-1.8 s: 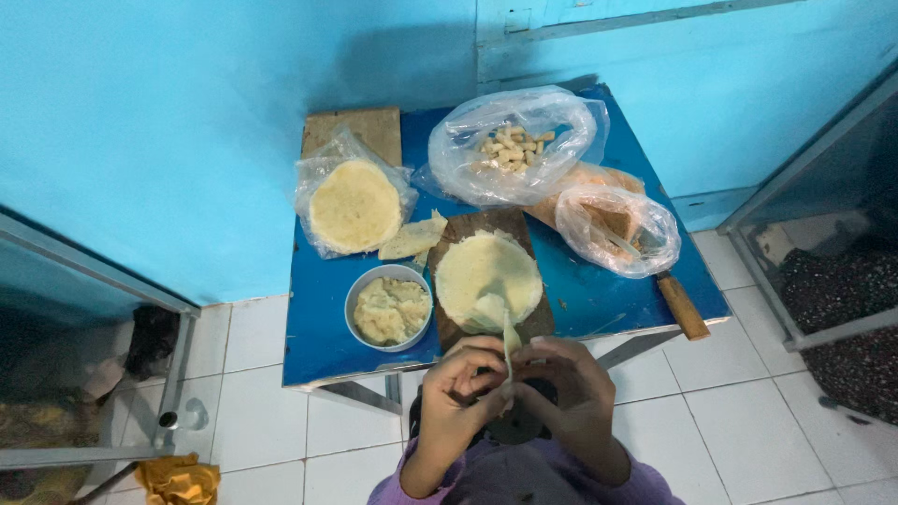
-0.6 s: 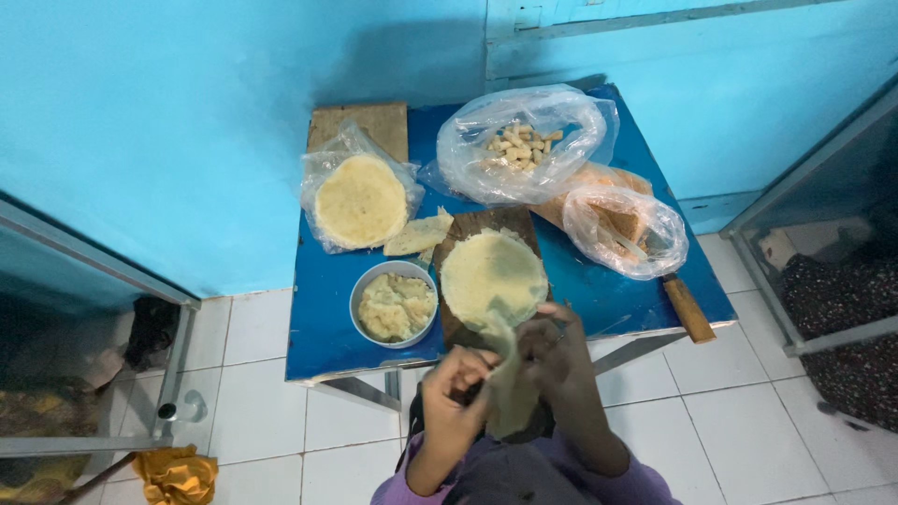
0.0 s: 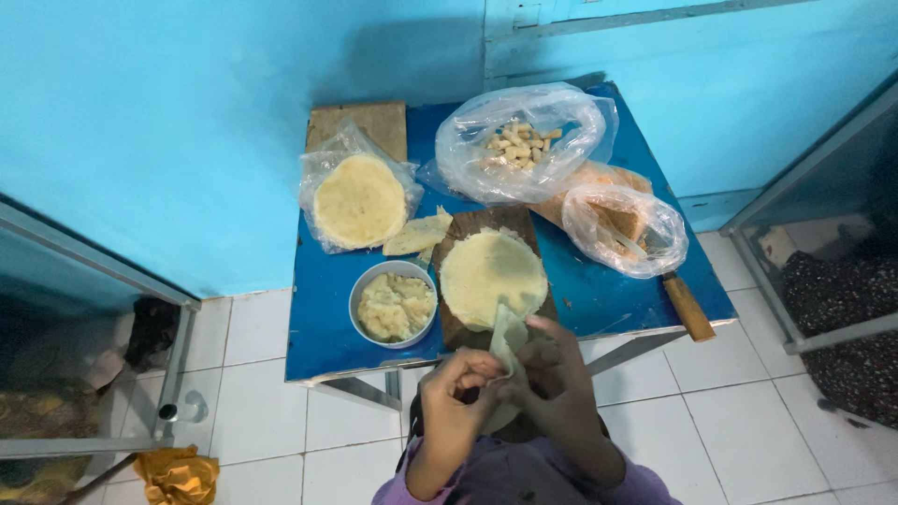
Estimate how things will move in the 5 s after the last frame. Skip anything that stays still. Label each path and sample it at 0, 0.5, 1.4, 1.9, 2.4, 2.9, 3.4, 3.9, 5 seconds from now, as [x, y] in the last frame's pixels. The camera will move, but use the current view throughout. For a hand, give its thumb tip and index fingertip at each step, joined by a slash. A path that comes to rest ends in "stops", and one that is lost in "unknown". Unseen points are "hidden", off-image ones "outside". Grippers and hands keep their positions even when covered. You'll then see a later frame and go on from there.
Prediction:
thin round pastry wrapper: hidden hidden [528, 381] [528, 376] [550, 351] [531, 427] [503, 228] [490, 276] [492, 278]
thin round pastry wrapper: [505, 358] [491, 373] [487, 393] [475, 378] [413, 373] [450, 470] [388, 294] [406, 322] [506, 371]
left hand: [502, 383]/[497, 367] [477, 382]/[466, 346] [475, 385]/[457, 390] [457, 373]/[464, 359] [356, 379]/[365, 352] [515, 435]/[514, 386] [460, 276]/[462, 268] [463, 325]/[463, 326] [498, 357]/[503, 356]
right hand: [505, 393]/[534, 321] [530, 374]/[541, 346] [533, 368]/[544, 328] [550, 368]/[567, 336] [608, 337]/[632, 301] [569, 407]/[556, 363] [548, 256]/[540, 242] [541, 310]/[521, 296] [535, 353]/[553, 301]

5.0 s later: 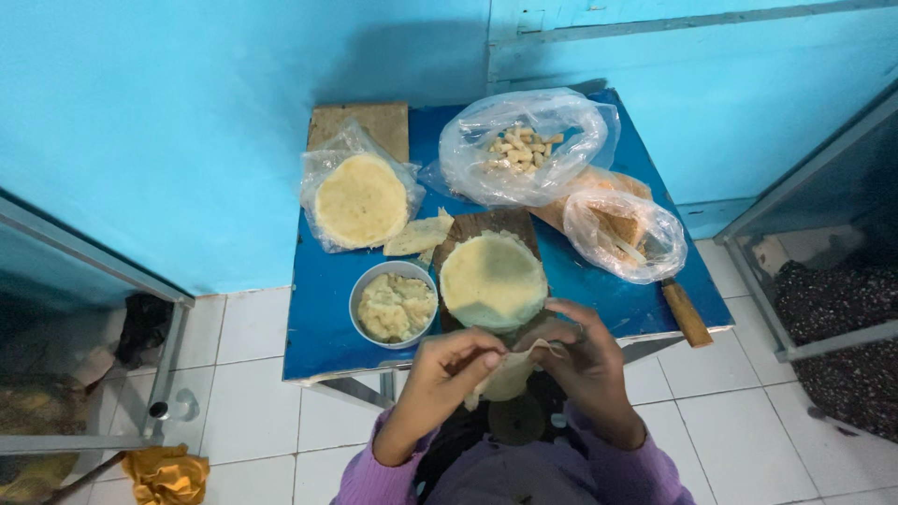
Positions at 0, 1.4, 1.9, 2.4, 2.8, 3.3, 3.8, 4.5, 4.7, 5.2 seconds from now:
thin round pastry wrapper: hidden hidden hidden hidden hidden [515, 372] [520, 367] [532, 358] [544, 362] [551, 444]
thin round pastry wrapper: [505, 373] [506, 355] [506, 379] [495, 383] [484, 373] [483, 385] [479, 376] [445, 362] [423, 366] [450, 483]
left hand: [498, 359]/[502, 358] [453, 369]/[453, 366] [477, 356]/[473, 356] [475, 383]/[470, 361] [497, 385]/[481, 367] [477, 373]/[473, 343] [482, 363]/[481, 348] [403, 344]/[398, 350] [366, 351]/[361, 356] [507, 454]/[500, 421]
right hand: [534, 356]/[553, 304] [535, 341]/[560, 296] [527, 366]/[551, 324] [518, 362]/[533, 316] [510, 384]/[517, 346] [506, 389]/[520, 319] [516, 365]/[528, 305] [555, 345]/[574, 301] [575, 342]/[597, 298] [559, 437]/[532, 363]

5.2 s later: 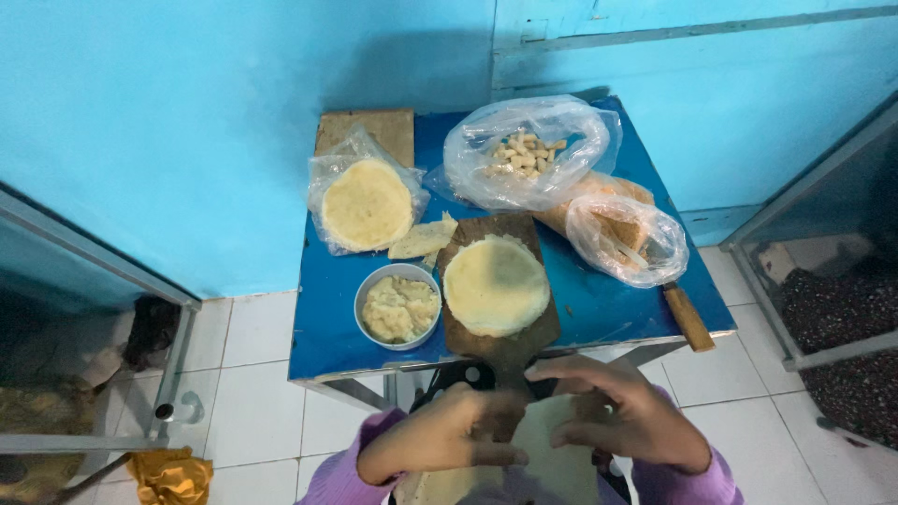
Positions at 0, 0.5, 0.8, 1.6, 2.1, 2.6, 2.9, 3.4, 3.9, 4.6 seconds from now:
thin round pastry wrapper: [553, 446] [490, 236] [490, 283] [497, 266] hidden hidden hidden hidden hidden hidden
thin round pastry wrapper: [452, 485] [387, 303] [409, 312] [479, 344] [499, 292] [494, 286] stops
stack of round pastry wrappers: [366, 205] [366, 205] [366, 205] [366, 205] [366, 205] [366, 205] [366, 205] [366, 205] [375, 202] [338, 170]
left hand: [508, 457]/[502, 423] [456, 281]/[459, 275] [463, 322]/[466, 316] [512, 319]/[494, 305] [473, 266]/[476, 241] [440, 244]/[452, 226] [384, 225]/[382, 214] [422, 244]/[426, 206] [369, 186]/[347, 158] [315, 149]/[314, 141]
right hand: [561, 441]/[534, 366] [536, 264]/[519, 255] [533, 308]/[517, 294] [515, 337]/[529, 275] [511, 253]/[514, 213] [511, 253]/[508, 218] [493, 336]/[480, 291] [495, 362]/[480, 304] [515, 355]/[515, 297] [524, 332]/[507, 315]

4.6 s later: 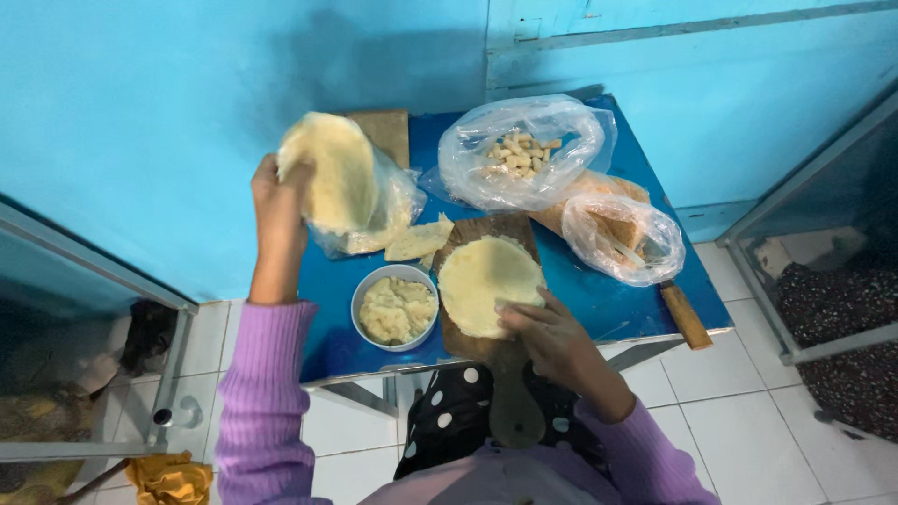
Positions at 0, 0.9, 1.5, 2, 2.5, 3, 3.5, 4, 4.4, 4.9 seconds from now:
stack of round pastry wrappers: [331, 174] [497, 358] [501, 356] [495, 358] [498, 356] [491, 396] [500, 383] [462, 374] [402, 381] [307, 416]
thin round pastry wrapper: hidden hidden hidden hidden hidden hidden hidden [537, 368] [546, 365] [526, 258]
left hand: [309, 152]/[308, 143] [493, 370]/[494, 359] [511, 388]/[497, 379] [488, 369]/[478, 375] [478, 382]/[473, 371] [476, 372]/[476, 354] [486, 416]/[483, 403] [425, 384]/[420, 344] [355, 408]/[347, 374] [270, 440]/[274, 388]
right hand: [522, 332]/[504, 315] [509, 391]/[529, 335] [516, 382]/[530, 326] [525, 357]/[544, 311] [532, 355]/[551, 313] [531, 386]/[545, 360] [510, 397]/[528, 335] [561, 349]/[588, 316] [602, 334]/[624, 304] [546, 236]/[550, 206]

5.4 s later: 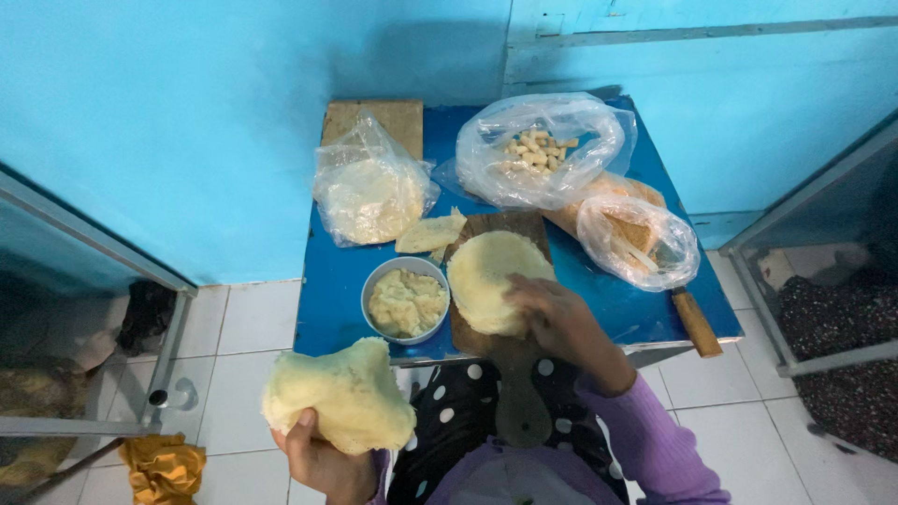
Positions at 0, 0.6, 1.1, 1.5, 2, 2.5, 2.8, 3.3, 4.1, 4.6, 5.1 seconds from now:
stack of round pastry wrappers: [338, 398] [479, 374] [496, 366] [494, 366] [442, 381] [360, 411] [370, 410] [408, 405] [425, 407] [425, 407] [446, 387]
thin round pastry wrapper: hidden hidden hidden hidden [545, 353] [542, 290] [501, 265] [502, 280] stops
left hand: [301, 414]/[291, 375] [455, 376]/[463, 351] [489, 378]/[490, 366] [497, 379]/[490, 374] [395, 375]/[405, 338] [308, 389]/[327, 349] [317, 391]/[335, 350] [364, 384]/[375, 345] [389, 381]/[408, 352] [389, 381]/[407, 355] [412, 371]/[423, 346]
right hand: [523, 312]/[510, 295] [512, 392]/[521, 349] [511, 404]/[531, 341] [507, 405]/[532, 345] [590, 342]/[609, 305] [571, 260]/[559, 220] [517, 292]/[489, 261] [512, 323]/[489, 303] [506, 257]/[498, 210] [508, 267]/[484, 235] [513, 259]/[506, 229]

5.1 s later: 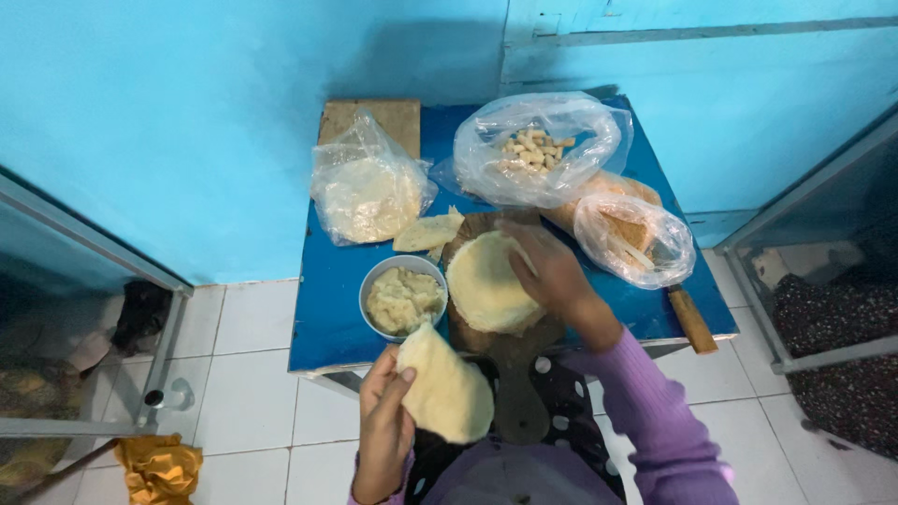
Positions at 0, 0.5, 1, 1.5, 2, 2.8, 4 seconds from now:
stack of round pastry wrappers: [443, 386] [492, 364] [494, 365] [456, 351] [430, 369] [334, 411] [484, 362]
thin round pastry wrapper: hidden hidden hidden [522, 343] [531, 351] [501, 237] [567, 273]
left hand: [410, 369]/[421, 344] [465, 366]/[474, 349] [478, 374]/[475, 375] [421, 361]/[426, 352] [377, 376]/[385, 355] [320, 393]/[316, 372] [485, 317]/[484, 293]
right hand: [511, 258]/[503, 228] [489, 412]/[518, 348] [507, 383]/[536, 327] [561, 348]/[577, 306] [591, 345]/[604, 303] [539, 247]/[511, 237] [613, 253]/[614, 232]

